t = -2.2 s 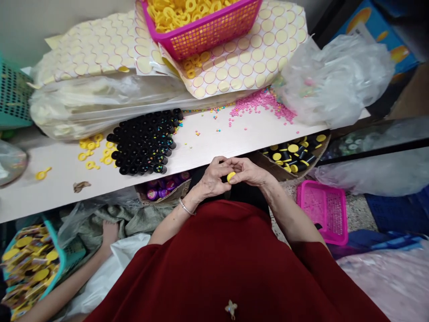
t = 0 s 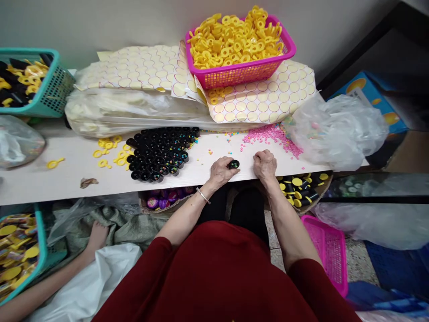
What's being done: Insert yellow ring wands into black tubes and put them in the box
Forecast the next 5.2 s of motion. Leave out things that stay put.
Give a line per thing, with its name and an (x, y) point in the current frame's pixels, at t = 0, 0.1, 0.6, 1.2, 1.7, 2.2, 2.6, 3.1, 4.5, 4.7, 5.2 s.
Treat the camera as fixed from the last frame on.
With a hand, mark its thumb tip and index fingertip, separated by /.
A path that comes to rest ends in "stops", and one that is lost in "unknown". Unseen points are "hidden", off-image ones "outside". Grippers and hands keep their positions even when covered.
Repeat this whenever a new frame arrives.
left hand: (237, 170)/(234, 163) (238, 169)/(236, 163) (235, 168)/(236, 165) (235, 168)/(236, 166) (236, 168)/(235, 164) (234, 170)/(232, 167) (233, 174)/(231, 168) (234, 174)/(231, 168) (228, 167)/(227, 164) stops
right hand: (255, 156)/(252, 158) (253, 157)/(251, 158) (235, 163)/(234, 166) (236, 162)/(235, 164) (267, 141)/(265, 142) (233, 53)/(237, 49) (201, 65)/(193, 53) (196, 74)/(193, 62) (246, 148)/(245, 144) (250, 143)/(252, 137) (255, 160)/(257, 160)

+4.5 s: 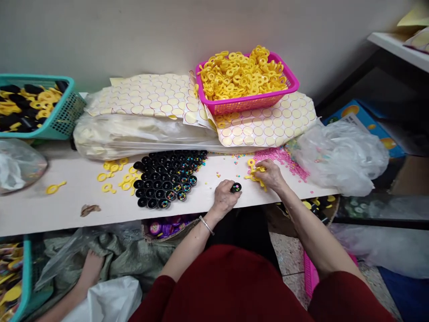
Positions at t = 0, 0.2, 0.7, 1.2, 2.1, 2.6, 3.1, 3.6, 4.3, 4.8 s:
black tube with colored beads: (236, 188) (237, 188) (238, 189) (237, 189) (240, 191) (239, 192) (240, 194) (242, 194) (249, 208) (256, 223)
yellow ring wand: hidden hidden (264, 183) (271, 182) (254, 190) (242, 191) (242, 192) (244, 192) (251, 206) (258, 221)
left hand: (239, 191)/(238, 188) (239, 191)/(237, 188) (239, 192)/(239, 189) (239, 192)/(239, 189) (243, 196)/(242, 190) (239, 195)/(243, 191) (240, 184)/(242, 189) (240, 186)/(243, 190) (253, 208)/(252, 208) (258, 222)/(256, 227)
right hand: (256, 171)/(254, 167) (260, 167)/(261, 160) (266, 183)/(267, 183) (276, 187)/(275, 180) (253, 193)/(254, 186) (241, 194)/(239, 189) (239, 191)/(239, 191) (248, 196)/(252, 184) (250, 210)/(256, 203) (254, 228)/(247, 211)

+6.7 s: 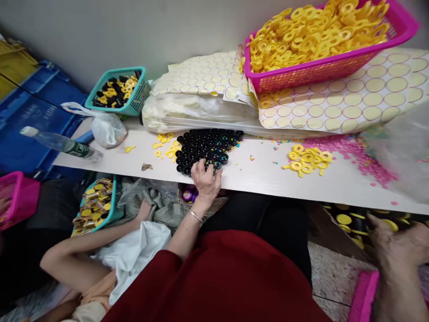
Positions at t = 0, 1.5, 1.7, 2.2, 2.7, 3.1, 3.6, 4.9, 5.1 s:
left hand: (220, 168)/(215, 165) (260, 178)/(264, 168) (262, 179)/(263, 169) (266, 182)/(264, 172) (267, 184)/(264, 176) stops

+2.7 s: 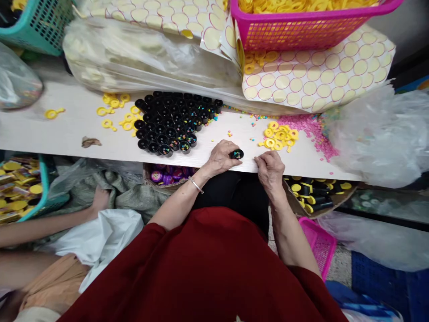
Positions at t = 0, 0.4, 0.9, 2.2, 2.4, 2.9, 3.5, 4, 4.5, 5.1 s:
yellow ring wand: hidden hidden hidden hidden (268, 143) (271, 141) (257, 157) (255, 152) (240, 154) (242, 155)
left hand: (242, 162)/(239, 154) (242, 163)/(239, 154) (243, 163)/(239, 155) (242, 160)/(239, 157) (243, 162)/(238, 157) (243, 162)/(239, 154) (243, 163)/(240, 155) (243, 163)/(240, 156) (239, 159)/(241, 154) (241, 148)/(242, 155)
right hand: (256, 157)/(255, 161) (256, 160)/(255, 160) (254, 156)/(252, 159) (243, 154)/(242, 154) (269, 148)/(268, 148) (265, 143)/(270, 138) (259, 152)/(260, 156) (249, 154)/(253, 151) (236, 156)/(240, 154) (236, 154)/(241, 154)

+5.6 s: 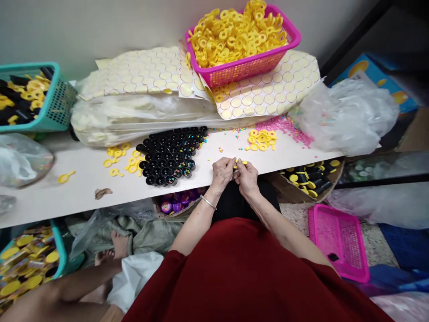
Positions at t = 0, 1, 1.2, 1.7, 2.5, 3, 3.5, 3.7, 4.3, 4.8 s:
black tube with colored beads: (235, 169) (235, 169) (236, 170) (241, 176) (251, 217) (252, 229) (250, 229) (252, 226) (265, 220) (271, 212)
yellow ring wand: (237, 165) (236, 165) (236, 168) (242, 172) (254, 216) (255, 226) (254, 228) (257, 226) (270, 220) (275, 212)
left hand: (235, 157)/(236, 165) (234, 156)/(235, 162) (233, 158)/(235, 163) (250, 178)/(246, 171) (256, 218)/(258, 214) (255, 226)/(254, 227) (254, 229)/(261, 222) (260, 228)/(260, 223) (275, 222)/(268, 220) (277, 212)/(275, 209)
right hand: (237, 157)/(238, 164) (236, 152)/(238, 161) (235, 154)/(238, 162) (247, 164)/(244, 169) (257, 211)/(246, 205) (254, 238)/(242, 215) (252, 234)/(245, 220) (259, 235)/(247, 217) (267, 220)/(259, 212) (272, 211)/(263, 202)

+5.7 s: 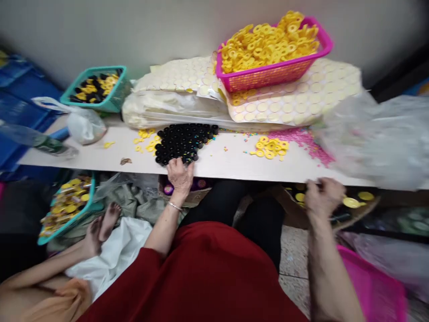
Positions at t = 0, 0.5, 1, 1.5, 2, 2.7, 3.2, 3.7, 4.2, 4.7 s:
black tube with colored beads: hidden (193, 159) (200, 168) (245, 168) stops
yellow ring wand: hidden hidden hidden hidden hidden hidden hidden (269, 152) (262, 152) (246, 165)
left hand: (193, 162)/(183, 159) (196, 162)/(189, 160) (205, 168)/(201, 165) (246, 171)/(244, 167) (249, 173)/(247, 168) (248, 172)/(248, 168) (249, 173)/(247, 168) (248, 173)/(247, 168) (248, 174)/(247, 169) (247, 172)/(244, 173)
right hand: (311, 180)/(316, 178) (317, 166)/(315, 164) (272, 171)/(271, 175) (276, 168)/(274, 169) (251, 166)/(251, 168) (246, 165)/(246, 171) (268, 160)/(268, 159) (270, 155)/(270, 157) (265, 155)/(270, 155) (243, 167)/(245, 164)

